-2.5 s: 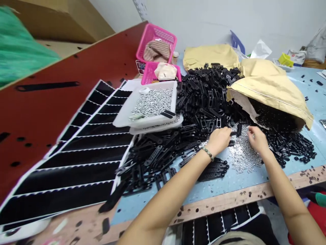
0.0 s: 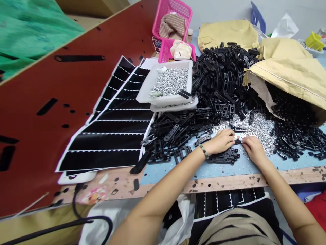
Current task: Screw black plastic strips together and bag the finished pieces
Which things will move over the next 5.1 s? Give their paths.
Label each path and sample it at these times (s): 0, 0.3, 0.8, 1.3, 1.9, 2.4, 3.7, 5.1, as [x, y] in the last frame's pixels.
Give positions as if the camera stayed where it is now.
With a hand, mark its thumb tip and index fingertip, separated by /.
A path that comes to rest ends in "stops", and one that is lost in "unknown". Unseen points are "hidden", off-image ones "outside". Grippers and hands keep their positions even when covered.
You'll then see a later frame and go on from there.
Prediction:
left hand: [235, 142]/[238, 142] [235, 142]/[238, 143] [233, 140]/[236, 142] [233, 140]/[237, 141] [232, 141]/[235, 142] [228, 149]/[230, 143] [251, 125]/[254, 126] [228, 150]/[229, 151]
right hand: [243, 144]/[241, 144] [242, 148]/[239, 146] [241, 147]/[238, 147] [241, 147]/[238, 147] [238, 151]/[239, 143] [232, 161]/[234, 142] [255, 138]/[253, 136] [230, 144]/[228, 146]

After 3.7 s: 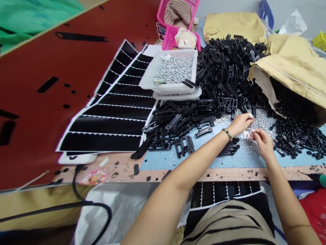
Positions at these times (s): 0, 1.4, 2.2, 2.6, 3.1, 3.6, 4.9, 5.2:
left hand: [252, 120]/[254, 122] [227, 143]/[229, 144] [222, 144]/[227, 140] [229, 133]/[231, 134] [257, 124]/[258, 128] [247, 119]/[252, 118] [226, 154]/[228, 155] [225, 156]/[227, 157]
right hand: [255, 133]/[253, 132] [230, 138]/[228, 140] [232, 140]/[231, 142] [247, 127]/[249, 124] [264, 127]/[261, 127] [240, 143]/[239, 144] [257, 134]/[253, 131] [235, 150]/[231, 150]

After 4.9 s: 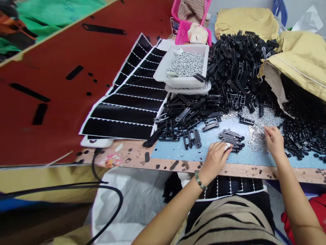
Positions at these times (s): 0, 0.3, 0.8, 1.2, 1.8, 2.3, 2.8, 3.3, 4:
green electric screwdriver: hidden hidden hidden hidden [294, 135] [283, 135] [278, 133] [276, 127] [279, 135]
bunch of black plastic strips: [232, 140] [231, 140] [228, 143] [232, 142] [230, 143] [227, 143] stops
left hand: [231, 149]/[233, 150] [230, 150]/[232, 152] [230, 153]/[229, 139] [232, 152]/[230, 129] [231, 152]/[232, 133] stops
right hand: [263, 132]/[259, 129] [240, 146]/[236, 146] [235, 146]/[229, 143] unknown

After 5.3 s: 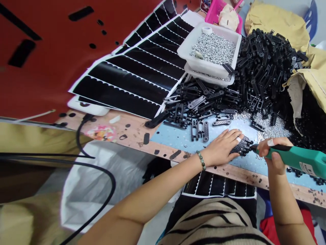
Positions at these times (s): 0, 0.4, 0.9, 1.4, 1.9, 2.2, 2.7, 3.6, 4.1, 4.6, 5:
green electric screwdriver: [298, 159] [297, 160] [297, 166] [304, 179] [299, 170] [294, 168] [288, 166] outside stops
right hand: [271, 154]/[269, 147] [268, 154]/[266, 147] [267, 161]/[264, 154] [282, 175]/[277, 165] [272, 166]/[268, 158] unknown

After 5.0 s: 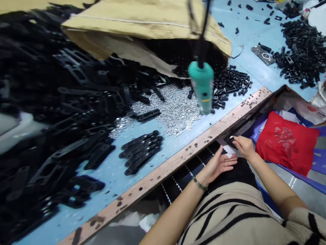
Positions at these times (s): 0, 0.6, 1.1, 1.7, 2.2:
strip of black adhesive pads: [230, 142] [163, 174] [121, 203] [125, 200] [125, 194]
left hand: [222, 145]/[236, 157] [173, 174]/[177, 160] [116, 212]/[122, 189] [117, 207]/[123, 188] [117, 206]/[124, 185]
right hand: [232, 141]/[230, 140] [182, 161]/[174, 152] [131, 166]/[147, 165] [135, 168]/[148, 170] [137, 170]/[153, 163]

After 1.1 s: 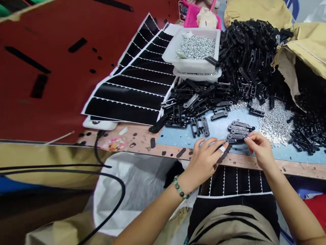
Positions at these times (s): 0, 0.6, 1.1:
right hand: [246, 139]/[247, 144] [240, 139]/[242, 146] [238, 141]/[246, 145]

